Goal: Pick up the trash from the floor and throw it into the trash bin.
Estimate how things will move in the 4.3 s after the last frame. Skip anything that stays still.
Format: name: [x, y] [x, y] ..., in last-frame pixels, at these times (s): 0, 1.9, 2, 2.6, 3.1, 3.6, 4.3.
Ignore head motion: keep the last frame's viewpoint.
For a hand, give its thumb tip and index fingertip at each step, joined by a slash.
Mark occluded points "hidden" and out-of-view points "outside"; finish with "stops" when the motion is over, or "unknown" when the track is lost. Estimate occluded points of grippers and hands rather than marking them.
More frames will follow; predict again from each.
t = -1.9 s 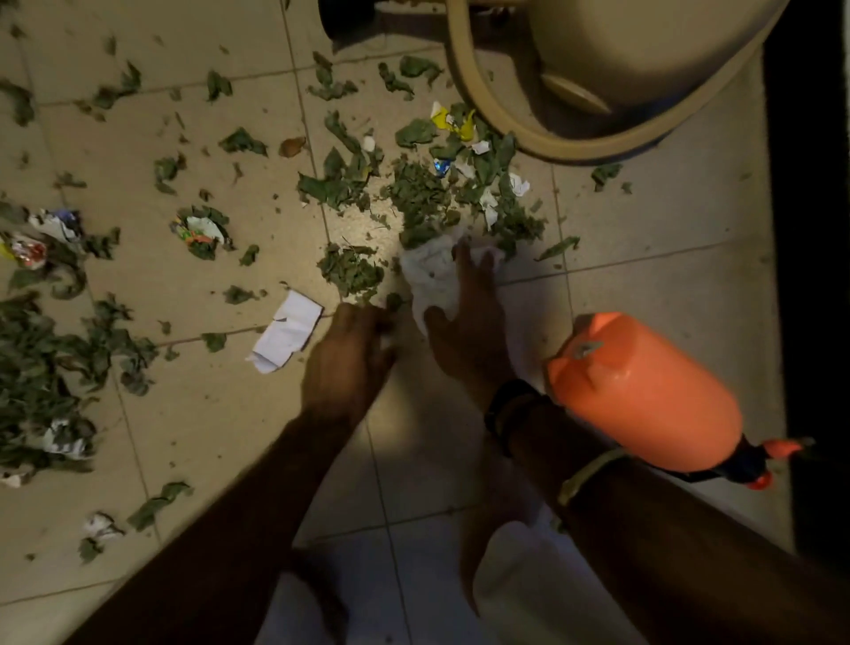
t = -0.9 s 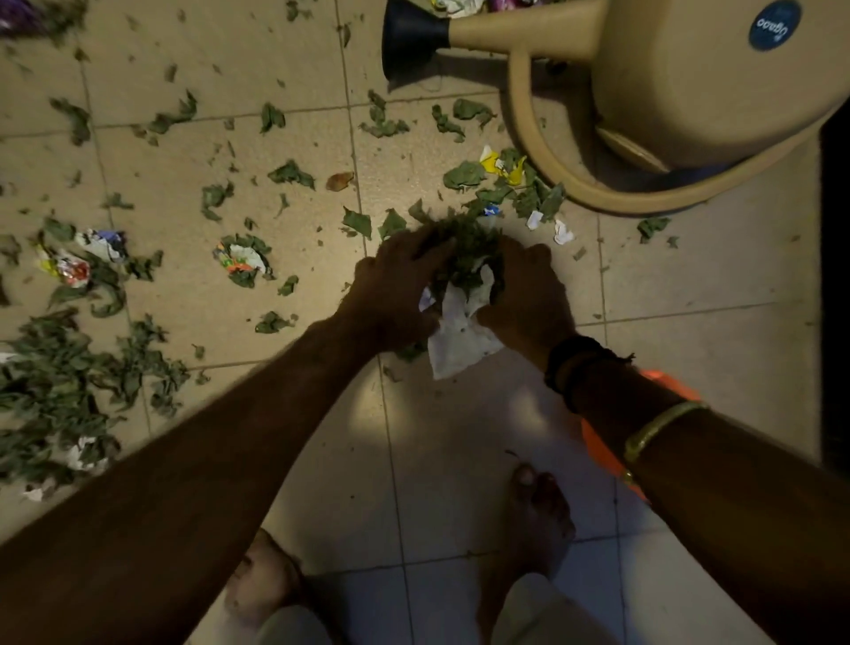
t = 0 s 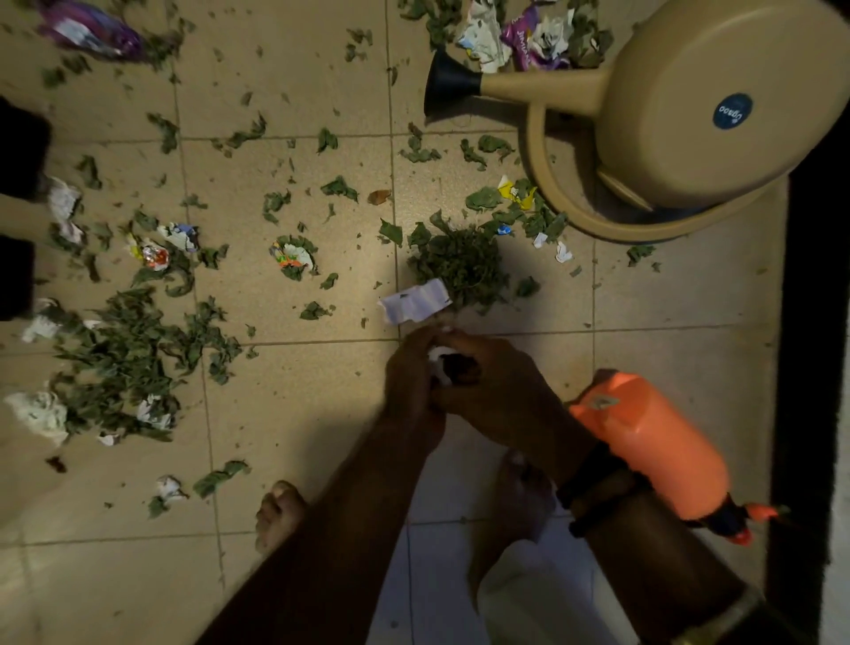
crumpled white tissue: [442, 363] [259, 613] outside outside outside outside hidden
white paper slip: [414, 302] outside outside outside outside hidden hidden
small clump of green leaves: [458, 263] outside outside outside outside outside hidden
left hand: [429, 334]/[456, 335] outside outside outside outside outside unknown

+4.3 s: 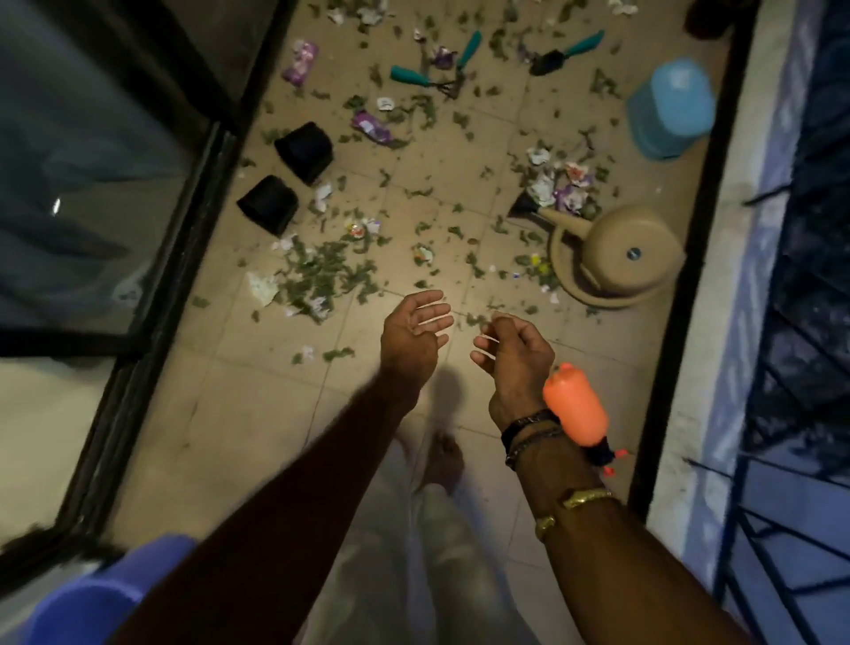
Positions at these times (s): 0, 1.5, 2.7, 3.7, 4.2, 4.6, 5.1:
handful of leaves with small scraps: [537, 269] [546, 279] [511, 282] [492, 284] [485, 290] [472, 283] [476, 288]
leaves with an orange and white wrapper: [424, 255] [424, 255] [424, 255] [424, 255] [424, 255] [459, 276] [465, 278]
left hand: [431, 339]/[450, 301] [536, 277]/[540, 250] [516, 251]/[516, 228] [480, 281]/[485, 260] [467, 276]/[471, 256] [459, 274]/[456, 254] [477, 333]/[473, 292]
right hand: [504, 321]/[497, 320] [545, 290]/[568, 293] [528, 255]/[539, 240] [502, 290]/[517, 275] [505, 297]/[517, 281] [485, 290]/[501, 275] [508, 298]/[521, 286]

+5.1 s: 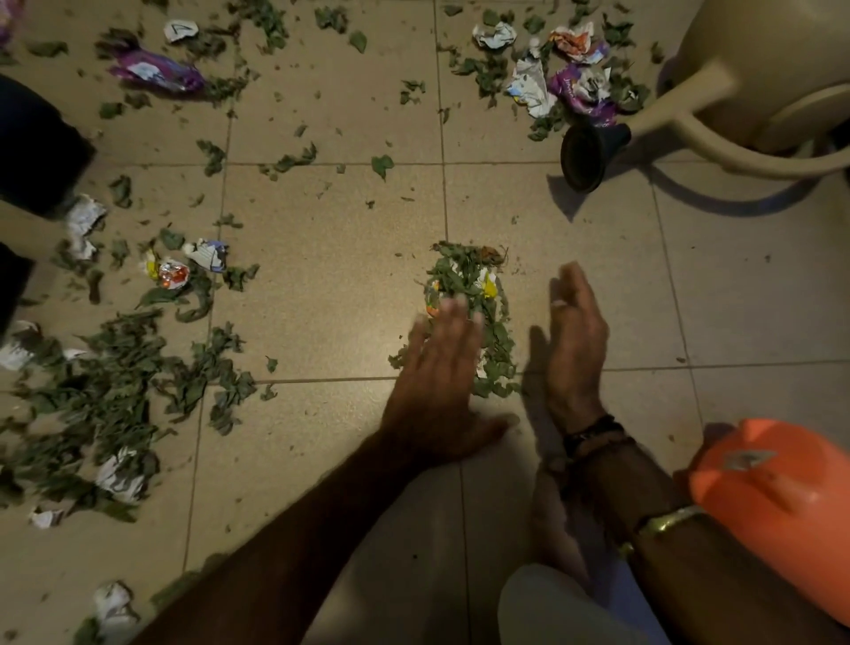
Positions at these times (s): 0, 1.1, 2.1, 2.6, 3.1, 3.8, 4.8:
handful of leaves with small scraps: [471, 306] [442, 290] [390, 293] [349, 309] [323, 316] [342, 313] hidden
leaves with an orange and white wrapper: [437, 290] [430, 276] [430, 276] [430, 276] [417, 301] [429, 322] hidden
left hand: [510, 408]/[468, 317] [355, 260]/[370, 248] [367, 267]/[397, 244] [322, 284]/[338, 257] [288, 292]/[306, 262] [303, 293]/[320, 263] unknown
right hand: [555, 304]/[570, 268] [464, 310]/[454, 240] [390, 297]/[368, 277] [477, 290]/[509, 250] [431, 249]/[440, 214] [454, 313]/[435, 310] unknown

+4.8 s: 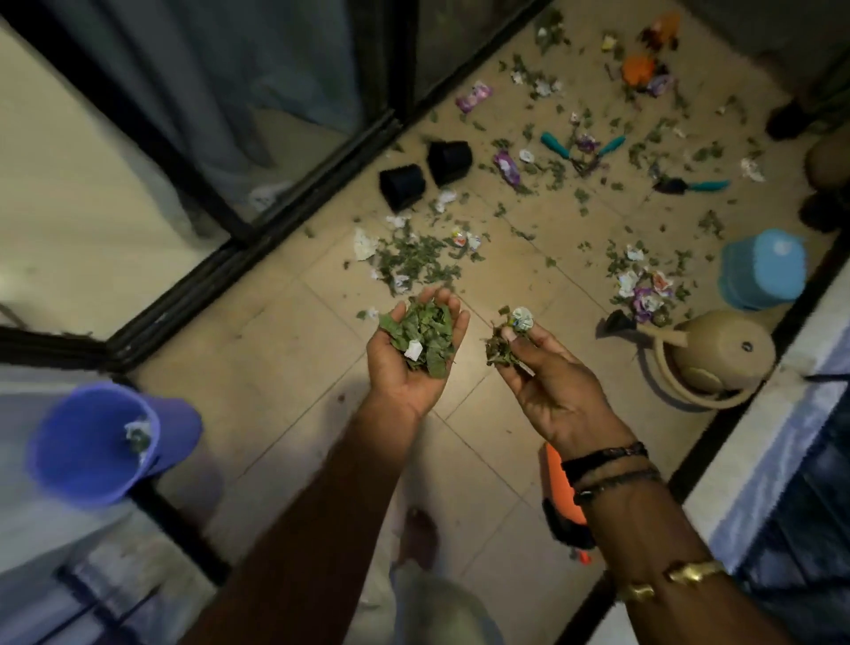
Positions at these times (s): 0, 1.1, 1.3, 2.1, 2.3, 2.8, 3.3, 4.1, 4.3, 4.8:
handful of leaves with small scraps: [421, 336] [108, 457] [126, 439] [126, 439] hidden hidden hidden hidden hidden hidden
leaves with an orange and white wrapper: [510, 335] outside hidden hidden hidden hidden hidden hidden hidden hidden
left hand: [410, 307]/[437, 293] outside/[16, 477] outside/[21, 470] [450, 301]/[458, 304] [524, 287]/[532, 292] [529, 307]/[530, 306] [484, 290]/[487, 288] [441, 264]/[444, 256] [399, 286]/[393, 276] [417, 301]/[390, 297]
right hand: [507, 338]/[509, 318] [20, 460]/[29, 437] [41, 439]/[44, 425] [518, 311]/[511, 304] [582, 311]/[575, 302] [544, 323]/[547, 321] [519, 302]/[544, 303] [485, 272]/[497, 257] [499, 281]/[519, 275] [473, 295]/[495, 285]

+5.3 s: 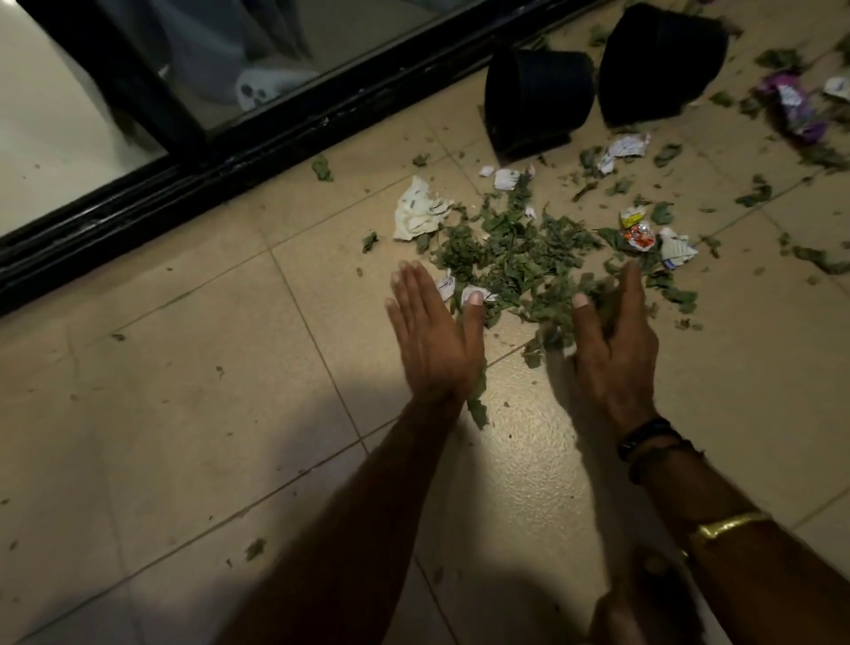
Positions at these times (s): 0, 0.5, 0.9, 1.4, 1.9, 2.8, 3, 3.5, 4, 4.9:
large bunch of leaves and wrappers: [521, 263] [524, 264] [527, 264] [526, 273] [527, 273] [530, 285] [553, 297] [556, 299] [556, 296] [555, 286]
crumpled cream paper with leaves: [420, 210] [443, 203] [437, 216] [455, 230] [476, 247] hidden hidden hidden hidden [525, 233]
left hand: [464, 292]/[405, 266] [466, 239]/[421, 202] [414, 170]/[376, 153] [528, 192]/[513, 162] [561, 171]/[550, 141] [506, 216]/[495, 184] [546, 243]/[537, 210] [522, 241]/[494, 216] [536, 239]/[505, 212] [528, 320]/[493, 275]
right hand: [597, 294]/[654, 258] [567, 251]/[615, 205] [614, 215]/[659, 185] [627, 167]/[649, 141] [582, 159]/[581, 138] [655, 202]/[674, 183] [602, 238]/[621, 205] [744, 227]/[783, 215] [592, 227]/[597, 202] [573, 347]/[623, 288]

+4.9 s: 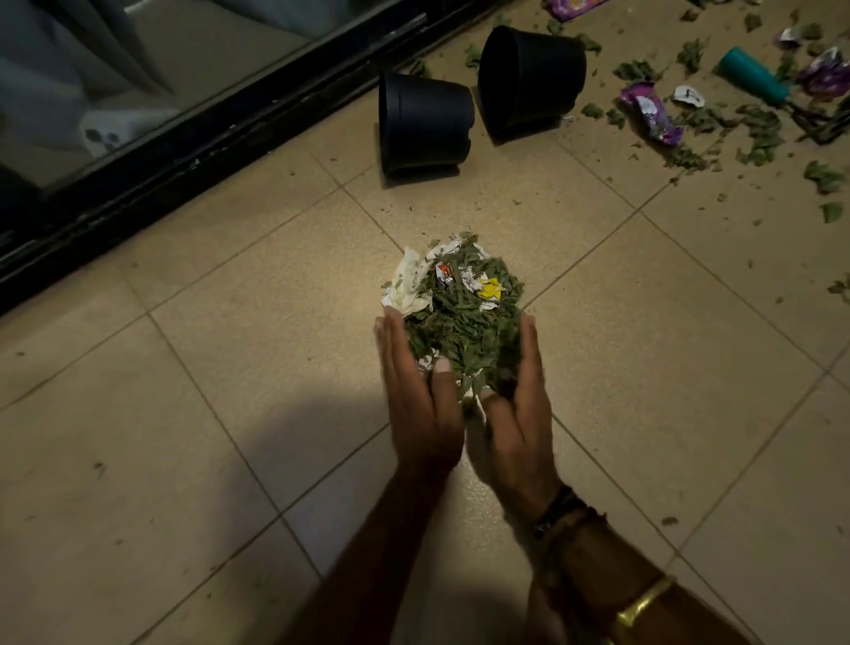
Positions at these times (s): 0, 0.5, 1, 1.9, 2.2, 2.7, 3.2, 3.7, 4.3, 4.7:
large bunch of leaves and wrappers: [461, 317] [444, 331] [486, 311] [356, 359] [336, 367] [345, 366] [301, 417] hidden outside outside
crumpled cream paper with leaves: [406, 283] [392, 289] [392, 289] [392, 289] [378, 305] [420, 338] [493, 257] hidden hidden hidden
left hand: [436, 359]/[395, 316] [313, 321]/[353, 295] [367, 300]/[405, 283] [311, 336]/[322, 310] [288, 340]/[296, 320] [297, 339]/[307, 315] [89, 356]/[108, 291] unknown
right hand: [482, 382]/[521, 315] [471, 331]/[454, 299] [509, 319]/[475, 292] [441, 272]/[448, 242] [379, 374]/[381, 286] [440, 346]/[427, 334] [453, 337]/[462, 294] unknown

